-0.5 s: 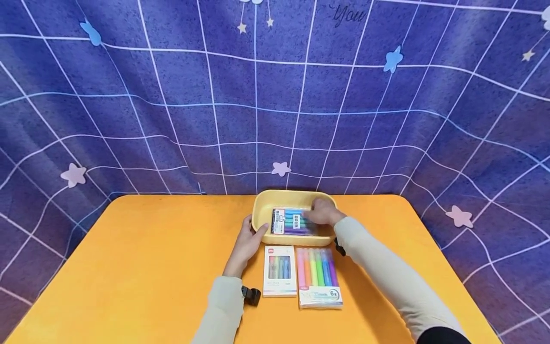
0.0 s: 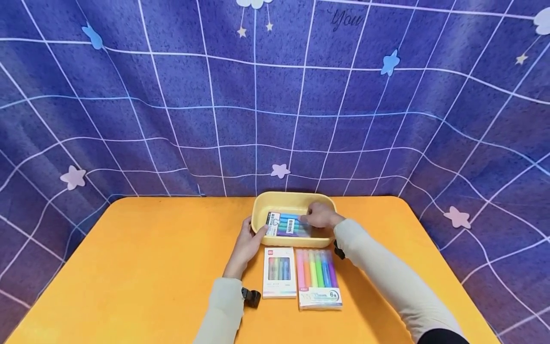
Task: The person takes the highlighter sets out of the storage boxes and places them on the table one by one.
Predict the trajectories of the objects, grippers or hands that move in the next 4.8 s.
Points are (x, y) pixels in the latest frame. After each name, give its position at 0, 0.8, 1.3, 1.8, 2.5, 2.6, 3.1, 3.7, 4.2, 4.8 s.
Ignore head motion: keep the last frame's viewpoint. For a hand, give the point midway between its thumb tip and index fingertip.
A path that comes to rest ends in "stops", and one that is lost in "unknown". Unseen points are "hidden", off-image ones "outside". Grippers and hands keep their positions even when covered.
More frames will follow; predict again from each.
clear pack of blue and purple highlighters: (288, 226) (284, 224) (283, 222) (280, 222) (279, 222) (279, 222) (279, 222) (280, 222) (284, 217) (293, 210)
right hand: (298, 219) (294, 217) (293, 211) (290, 211) (285, 211) (286, 211) (285, 213) (284, 211) (290, 206) (303, 205)

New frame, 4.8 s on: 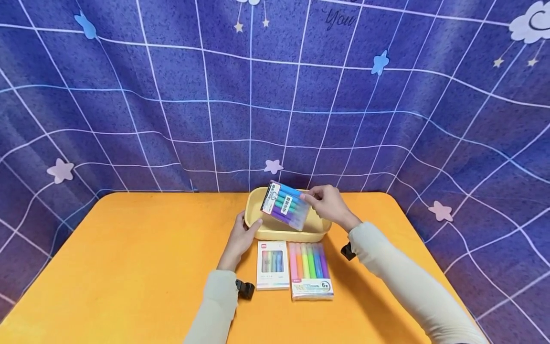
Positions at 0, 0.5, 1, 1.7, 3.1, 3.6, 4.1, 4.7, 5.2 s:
clear pack of blue and purple highlighters: (286, 204) (294, 203) (305, 203) (320, 211) (356, 247) (357, 253) (353, 263) stops
right hand: (296, 199) (306, 202) (319, 204) (336, 219) (369, 266) (368, 273) (364, 278) (360, 281) (361, 281)

